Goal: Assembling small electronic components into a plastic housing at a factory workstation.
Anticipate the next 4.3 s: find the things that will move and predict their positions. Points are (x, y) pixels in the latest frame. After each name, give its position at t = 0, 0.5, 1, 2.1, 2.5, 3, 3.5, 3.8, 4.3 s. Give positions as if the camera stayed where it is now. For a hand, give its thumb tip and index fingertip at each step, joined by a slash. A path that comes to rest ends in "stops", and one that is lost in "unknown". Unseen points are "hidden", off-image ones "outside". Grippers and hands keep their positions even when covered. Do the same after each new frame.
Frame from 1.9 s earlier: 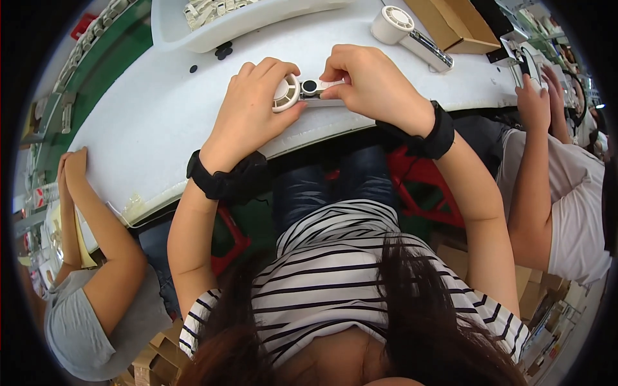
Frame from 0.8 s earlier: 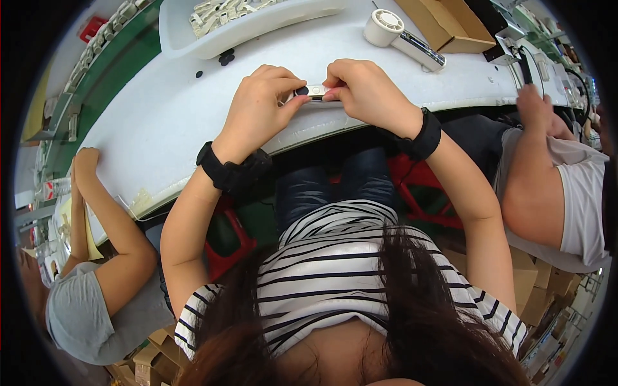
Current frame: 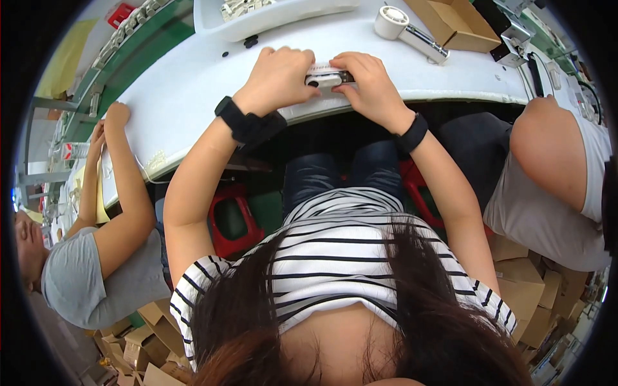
white handheld fan: (317, 74) (318, 73) (320, 74) (316, 69) (247, 78) (172, 72) (166, 85) (156, 60) hidden
white handheld fan: (407, 32) (407, 32) (407, 32) (407, 32) (407, 32) (407, 32) (409, 37) (323, 52) (300, 60)
white cover panel with round black display: (323, 81) (324, 83) (324, 82) (323, 74) (269, 93) (175, 80) (165, 90) hidden hidden
left hand: (310, 90)/(308, 64) (311, 85)/(307, 70) (311, 86)/(309, 67) (300, 77)/(301, 68) (255, 94)/(226, 82) (185, 78)/(166, 78) (176, 84)/(159, 94) (212, 64)/(190, 46) (276, 74)/(277, 38)
right hand: (334, 87)/(332, 62) (329, 85)/(327, 60) (329, 83)/(327, 61) (329, 77)/(323, 57) (289, 113)/(289, 88) (387, 51)/(397, 26) (424, 56)/(436, 44) (349, 68)/(360, 51) outside

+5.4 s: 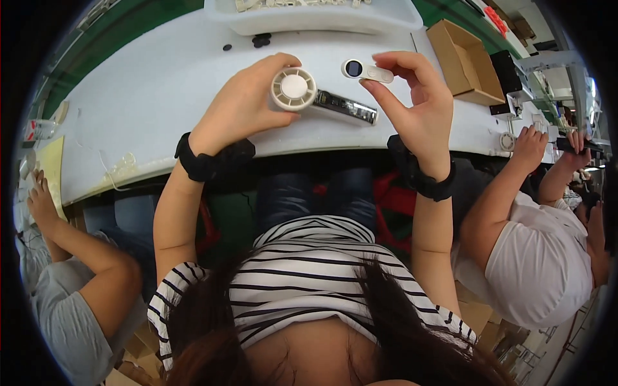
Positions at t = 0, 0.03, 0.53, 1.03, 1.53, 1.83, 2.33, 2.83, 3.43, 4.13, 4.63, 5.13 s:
white handheld fan: (317, 97) (318, 97) (317, 93) (315, 95) (315, 98) (315, 93) (316, 92) (321, 100) (330, 87) stops
white cover panel with round black display: (367, 71) (371, 74) (346, 97) (336, 91) (343, 98) (335, 94) (334, 90) (333, 97) (335, 96) (339, 97) (331, 97) (333, 100)
left hand: (292, 112)/(297, 65) (292, 112)/(298, 66) (296, 109)/(300, 65) (295, 110)/(300, 65) (295, 113)/(301, 67) (296, 110)/(301, 65) (307, 99)/(310, 58) (326, 101)/(325, 88) (322, 97)/(321, 76) (322, 101)/(319, 78) (323, 100)/(323, 78) (322, 96)/(323, 77)
right hand: (365, 81)/(375, 62) (368, 87)/(378, 68) (347, 105)/(352, 91) (337, 100)/(340, 87) (343, 108)/(348, 96) (333, 103)/(340, 91) (350, 100)/(354, 92) (347, 103)/(347, 89) (343, 103)/(348, 78) (337, 101)/(346, 79) stops

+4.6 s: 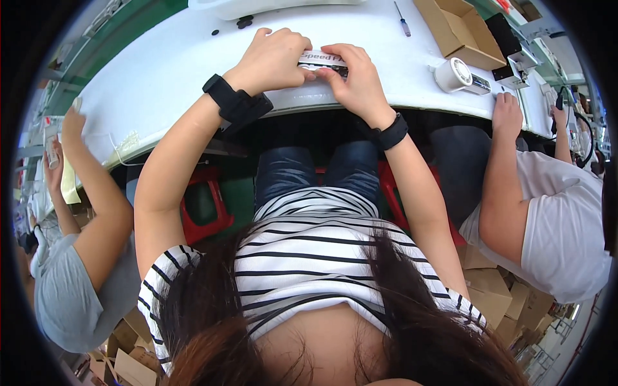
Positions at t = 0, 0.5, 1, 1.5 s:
white handheld fan: (312, 60) (316, 61) (307, 53) (258, 36)
white cover panel with round black display: (315, 69) (318, 71) (312, 58) (256, 49)
left hand: (307, 72)/(306, 52) (306, 68)/(305, 51) (300, 55)/(302, 27) (274, 45)/(248, 29)
right hand: (323, 69)/(325, 51) (326, 71)/(326, 53) (320, 68)/(326, 52) (276, 87)/(280, 57)

